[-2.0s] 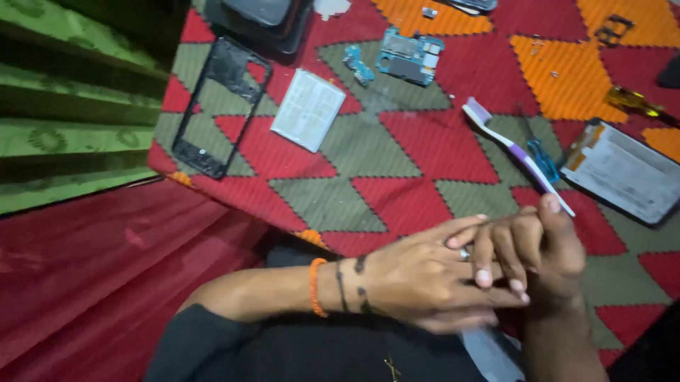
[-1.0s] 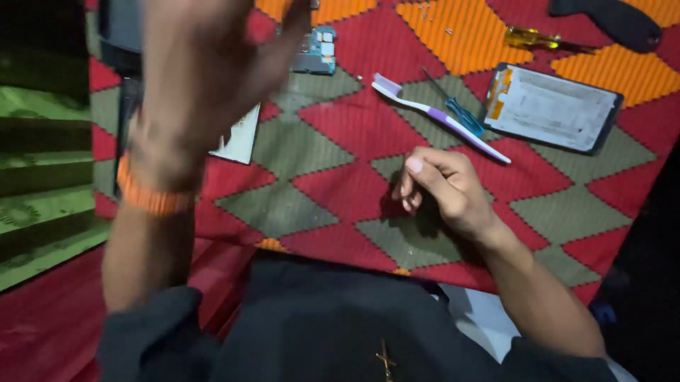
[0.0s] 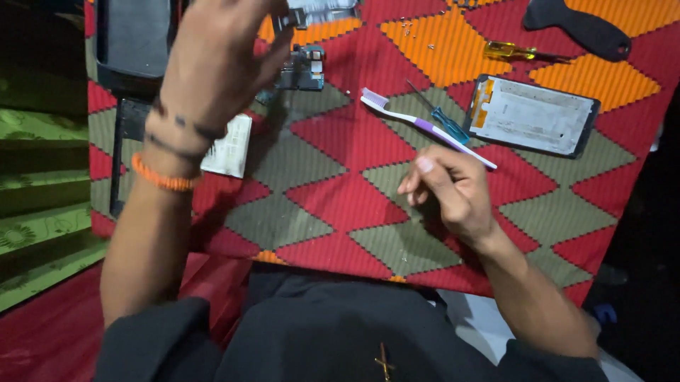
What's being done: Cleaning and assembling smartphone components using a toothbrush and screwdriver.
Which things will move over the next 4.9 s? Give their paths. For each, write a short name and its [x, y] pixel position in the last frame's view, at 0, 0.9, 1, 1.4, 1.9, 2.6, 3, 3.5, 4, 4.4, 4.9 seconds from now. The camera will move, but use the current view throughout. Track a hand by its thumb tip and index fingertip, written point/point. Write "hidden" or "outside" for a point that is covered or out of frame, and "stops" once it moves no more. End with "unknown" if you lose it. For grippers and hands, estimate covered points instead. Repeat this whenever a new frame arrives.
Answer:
purple and white toothbrush: [425, 125] [426, 124] [430, 126] [436, 127] [433, 156] [434, 166] [438, 168] [443, 162] [434, 157] [434, 154] [421, 156]
orange flex ribbon cable: hidden [345, 153] [348, 158] [352, 158] [360, 143] stops
right hand: [422, 160]/[409, 188] [428, 129]/[431, 119] [432, 130]/[434, 121] [440, 133]/[434, 120] [424, 154]/[421, 142] [425, 160]/[422, 152] [428, 161]/[425, 153] [433, 158]/[429, 147] [427, 155]/[422, 143] [428, 157]/[426, 144] [421, 161]/[418, 145]

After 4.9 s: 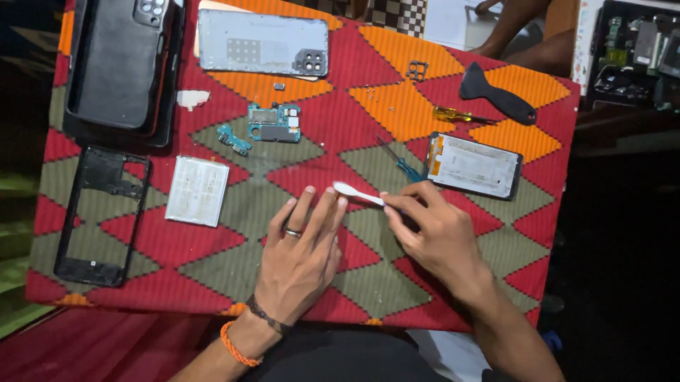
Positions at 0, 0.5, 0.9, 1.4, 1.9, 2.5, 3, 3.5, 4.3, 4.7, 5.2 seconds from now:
purple and white toothbrush: [389, 205] [399, 209] [403, 205] [389, 205] [395, 212] [398, 206] [389, 210] [404, 209] [405, 205] [397, 207] [393, 211]
right hand: [391, 210]/[388, 195] [397, 209]/[396, 201] [400, 204]/[398, 199] [390, 206]/[387, 197] [393, 217]/[391, 205] [397, 213]/[392, 208] [390, 214]/[386, 210] [400, 213]/[398, 200] [402, 207]/[400, 198] [395, 213]/[392, 200] [393, 216]/[391, 202]

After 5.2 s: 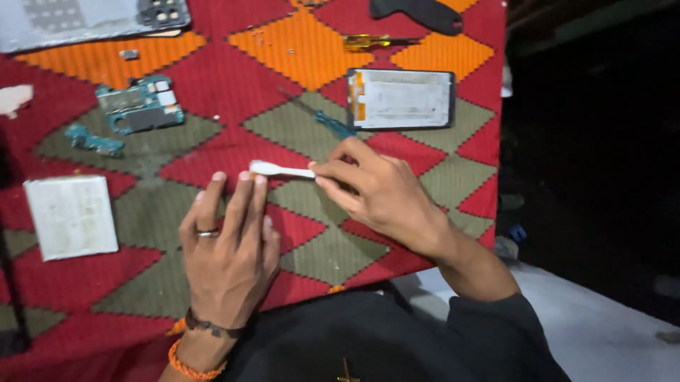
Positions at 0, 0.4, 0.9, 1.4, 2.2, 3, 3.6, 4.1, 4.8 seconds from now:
purple and white toothbrush: [320, 175] [326, 174] [330, 170] [314, 173] [324, 175] [332, 177] [328, 176] [317, 172] [342, 146]
orange flex ribbon cable: [253, 171] [255, 170] [254, 172] [250, 172] [245, 174] [247, 174] [247, 172] [245, 174] [244, 196]
left hand: [264, 217]/[262, 177] [266, 218]/[265, 177] [262, 217]/[264, 177] [261, 219]/[257, 177] [257, 216]/[250, 177] [259, 216]/[251, 176] [258, 214]/[251, 176] [259, 214]/[249, 177] [228, 209]/[235, 195]
right hand: [321, 180]/[314, 166] [323, 177]/[318, 167] [327, 176]/[321, 165] [316, 178]/[310, 167] [320, 179]/[312, 165] [329, 178]/[320, 166] [324, 181]/[314, 167] [316, 177]/[305, 163] [340, 143]/[336, 133]

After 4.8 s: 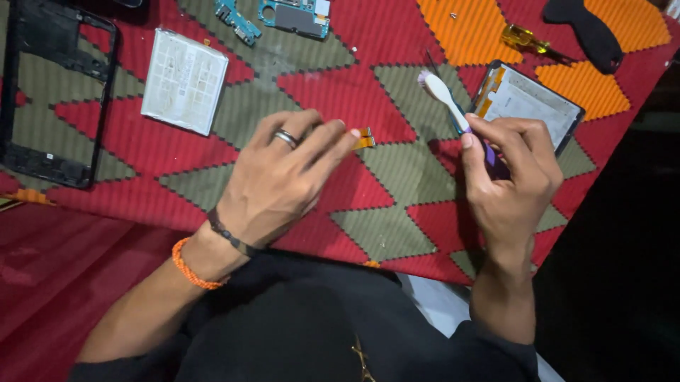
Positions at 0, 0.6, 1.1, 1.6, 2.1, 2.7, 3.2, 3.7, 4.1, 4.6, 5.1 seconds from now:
purple and white toothbrush: [470, 133] [457, 135] [448, 137] [442, 139] [435, 142] [427, 154] [434, 155] [415, 148] [435, 142] [416, 142] [437, 148]
orange flex ribbon cable: [358, 139] [334, 149] [334, 150] [351, 149] [352, 148] [366, 139] [365, 134] stops
left hand: [337, 144]/[350, 134] [332, 159]/[347, 145] [333, 177]/[337, 150] [355, 183]/[356, 165] [364, 178]/[358, 156] [362, 177]/[371, 161] stops
right hand: [469, 129]/[472, 117] [457, 132]/[461, 119] [447, 133]/[450, 122] [440, 137]/[442, 125] [436, 140]/[434, 128] [424, 151]/[422, 141] [431, 154]/[429, 143] [416, 151]/[416, 137] [429, 142]/[430, 131] [417, 145]/[414, 132] [429, 151]/[428, 134]

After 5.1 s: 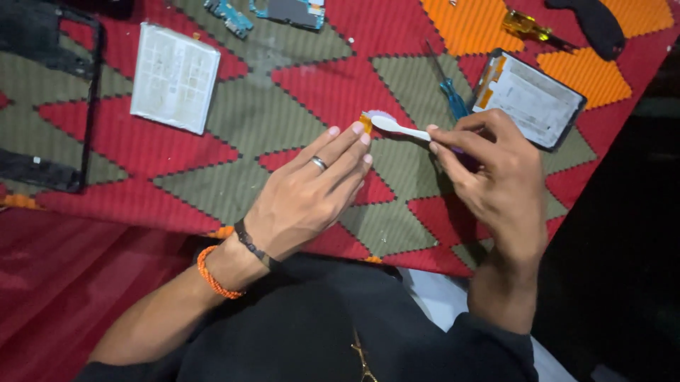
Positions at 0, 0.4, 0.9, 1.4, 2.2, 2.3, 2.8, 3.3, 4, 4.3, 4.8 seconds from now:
purple and white toothbrush: [438, 139] [423, 138] [439, 140] [424, 138] [441, 124] [447, 130] [430, 138] [444, 127] [446, 127] [491, 112] [505, 129]
orange flex ribbon cable: [365, 124] [370, 129] [364, 125] [369, 132] [367, 123] [364, 126] [367, 128] [369, 124] [371, 126] [376, 152] [392, 162]
left hand: [363, 168]/[371, 153] [364, 169]/[371, 153] [362, 169]/[370, 156] [367, 171]/[374, 154] [360, 168]/[368, 155] [360, 168]/[368, 155] [359, 169]/[369, 156] [361, 169]/[368, 156] [365, 174]/[373, 158] [370, 166]/[387, 150] [380, 145]/[396, 124]
right hand: [430, 142]/[428, 124] [420, 142]/[417, 126] [431, 141]/[428, 126] [422, 142]/[422, 126] [433, 128]/[435, 114] [443, 122]/[444, 107] [433, 137]/[439, 122] [435, 131]/[437, 117] [444, 125]/[444, 113] [487, 112]/[494, 97] [498, 131]/[512, 113]

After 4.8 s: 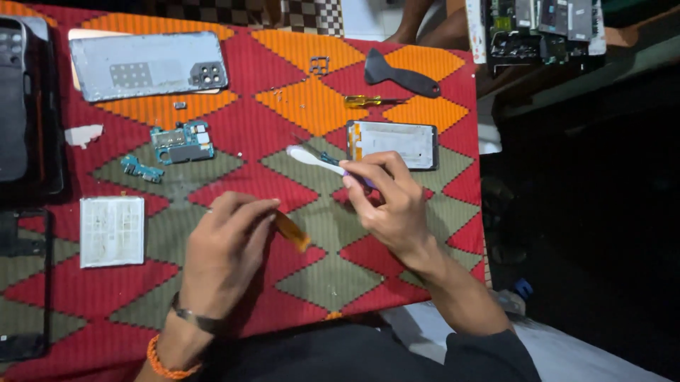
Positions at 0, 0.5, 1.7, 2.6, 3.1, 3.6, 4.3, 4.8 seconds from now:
purple and white toothbrush: [350, 174] [326, 218] [344, 180] [341, 186] [344, 182] stops
orange flex ribbon cable: [285, 226] [282, 202] [240, 193] hidden hidden hidden hidden hidden
left hand: [272, 218]/[274, 199] [259, 226]/[251, 228] [232, 228]/[225, 196] [185, 150]/[185, 131] [341, 293]/[360, 276] outside [177, 137]/[189, 93] unknown
right hand: [347, 177]/[346, 163] [324, 222]/[324, 211] [342, 181]/[339, 175] [337, 186]/[333, 180] [344, 183]/[339, 177] [336, 187]/[333, 178] stops

